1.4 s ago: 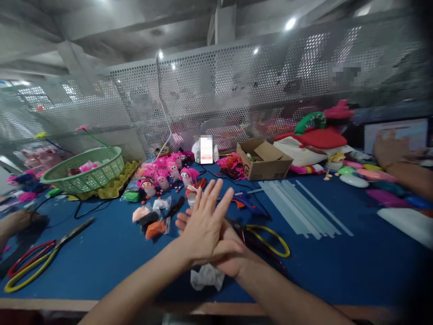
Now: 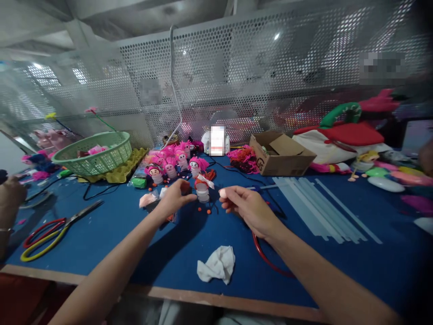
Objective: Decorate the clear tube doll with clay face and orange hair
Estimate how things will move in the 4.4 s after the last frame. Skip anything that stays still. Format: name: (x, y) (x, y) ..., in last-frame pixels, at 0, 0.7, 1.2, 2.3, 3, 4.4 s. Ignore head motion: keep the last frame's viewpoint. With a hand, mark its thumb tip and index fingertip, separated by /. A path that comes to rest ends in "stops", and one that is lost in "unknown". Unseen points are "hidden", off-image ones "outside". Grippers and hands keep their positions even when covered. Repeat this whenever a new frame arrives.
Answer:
clear tube doll with orange hair and white bow: (202, 190) (210, 189) (215, 205) (217, 209) (216, 207) (212, 201)
peach clay face piece: (223, 193) (226, 187) (222, 197) (221, 198) (220, 195) (213, 189)
left hand: (199, 196)/(192, 186) (216, 195)/(208, 187) (227, 213)/(219, 197) (229, 216)/(219, 202) (228, 215)/(217, 203) (219, 206)/(212, 197)
right hand: (224, 190)/(220, 196) (226, 190)/(225, 182) (223, 201)/(222, 198) (222, 205)/(221, 195) (235, 194)/(235, 189) (235, 189)/(235, 175)

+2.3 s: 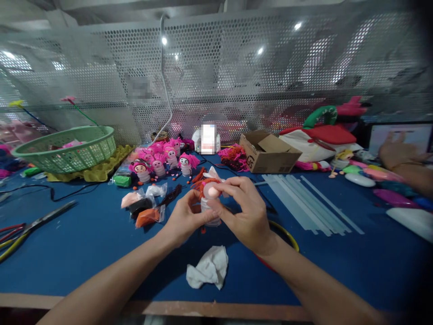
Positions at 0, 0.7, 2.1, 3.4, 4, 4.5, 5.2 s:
clear tube doll with orange hair and white bow: (210, 201) (208, 200) (203, 194) (206, 204) (205, 207) (208, 210) (210, 211)
peach clay face piece: (213, 191) (212, 190) (204, 184) (204, 191) (204, 193) (207, 194) (207, 196)
left hand: (222, 211)/(210, 198) (221, 210)/(209, 199) (210, 201)/(203, 193) (206, 193)/(197, 183) (206, 194)/(199, 183) (210, 196)/(203, 186) (207, 193)/(203, 185)
right hand: (214, 199)/(213, 188) (228, 186)/(228, 182) (227, 182)/(227, 168) (205, 205)/(200, 193) (204, 207)/(199, 193) (211, 193)/(201, 187) (211, 195)/(202, 191)

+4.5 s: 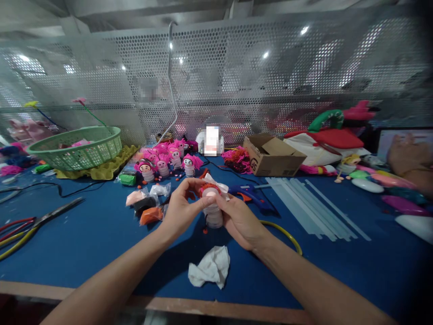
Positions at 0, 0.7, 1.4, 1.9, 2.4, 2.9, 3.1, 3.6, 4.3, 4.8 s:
clear tube doll with orange hair and white bow: (212, 208) (213, 209) (214, 211) (213, 212) (213, 216) (214, 211) (215, 211) (214, 213) (213, 216) (213, 218)
peach clay face piece: (210, 194) (211, 195) (209, 197) (208, 199) (206, 203) (210, 195) (211, 193) (209, 197) (207, 201) (204, 203)
right hand: (215, 193)/(205, 187) (215, 194)/(206, 191) (209, 203)/(205, 194) (208, 201)/(202, 194) (206, 208)/(201, 200) (212, 199)/(204, 194) (215, 197)/(206, 192) (210, 200)/(204, 196) (208, 204)/(201, 196) (207, 209)/(201, 202)

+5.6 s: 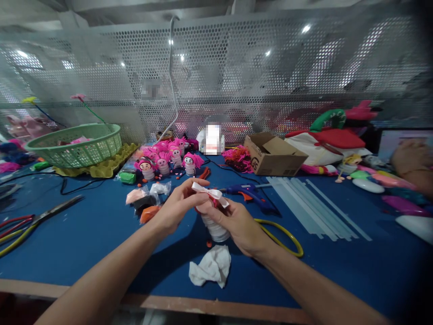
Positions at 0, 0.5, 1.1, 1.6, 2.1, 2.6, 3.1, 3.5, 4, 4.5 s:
clear tube doll with orange hair and white bow: (214, 218) (214, 219) (215, 215) (217, 211) (217, 209) (218, 210) stops
peach clay face piece: (204, 206) (205, 205) (209, 201) (212, 195) (213, 193) (212, 194) stops
left hand: (209, 195)/(210, 185) (209, 192)/(209, 185) (207, 191)/(209, 187) (210, 194)/(209, 185) (212, 197)/(209, 184) (207, 194)/(210, 185) (212, 200)/(216, 192) (210, 197)/(213, 185) (213, 200)/(215, 185) (205, 190)/(200, 185)
right hand: (206, 209)/(199, 201) (207, 208)/(200, 200) (212, 202)/(204, 196) (217, 198)/(207, 193) (218, 196)/(207, 190) (221, 190)/(208, 192) (220, 190)/(207, 191) (221, 190)/(207, 195) (218, 193)/(205, 195) (224, 189)/(204, 193)

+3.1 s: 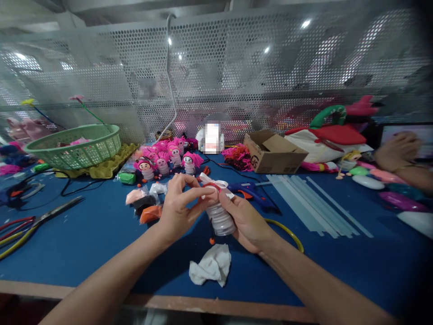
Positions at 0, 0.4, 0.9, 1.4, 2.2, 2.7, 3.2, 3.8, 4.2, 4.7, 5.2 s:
left hand: (211, 199)/(215, 191) (209, 197)/(212, 184) (212, 199)/(214, 184) (204, 189)/(198, 184) (209, 191)/(205, 192) (212, 193)/(207, 192) (211, 193)/(208, 194) (211, 194)/(208, 193) (215, 199)/(210, 193) (219, 201)/(213, 192) (214, 195)/(212, 194)
right hand: (218, 190)/(206, 190) (220, 189)/(206, 195) (217, 192)/(204, 194) (222, 188)/(203, 193) (224, 190)/(206, 194) (222, 190)/(207, 200) (220, 192)/(210, 205) (227, 184)/(211, 199) (227, 184)/(214, 200) (227, 187)/(213, 200) (223, 192)/(210, 203)

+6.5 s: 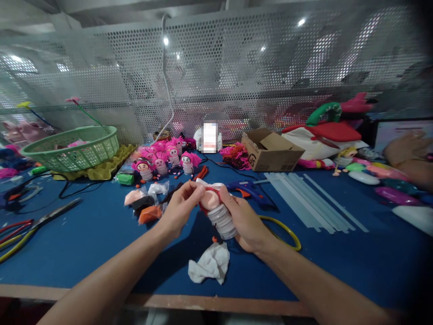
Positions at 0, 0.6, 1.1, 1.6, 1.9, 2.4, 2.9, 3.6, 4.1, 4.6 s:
clear tube doll with orange hair and white bow: (217, 213) (217, 197) (210, 194) (216, 199) (217, 199) (218, 199) (205, 183) (211, 194) stops
peach clay face piece: (210, 200) (215, 184) (220, 188) (226, 194) (227, 195) (227, 195) (205, 171) (206, 179) (205, 182) (203, 183)
left hand: (206, 188)/(205, 190) (227, 209)/(213, 199) (214, 206)/(207, 200) (219, 214)/(211, 205) (219, 214)/(210, 206) (221, 214)/(212, 205) (210, 195)/(203, 189) (211, 180)/(203, 171) (213, 185)/(203, 174) (208, 183)/(202, 177)
right hand: (218, 188)/(206, 201) (221, 186)/(211, 183) (227, 188)/(227, 165) (223, 193)/(221, 175) (224, 193)/(220, 176) (226, 186)/(224, 172) (210, 195)/(213, 186) (213, 194)/(206, 192) (212, 198)/(205, 190) (209, 201)/(206, 191)

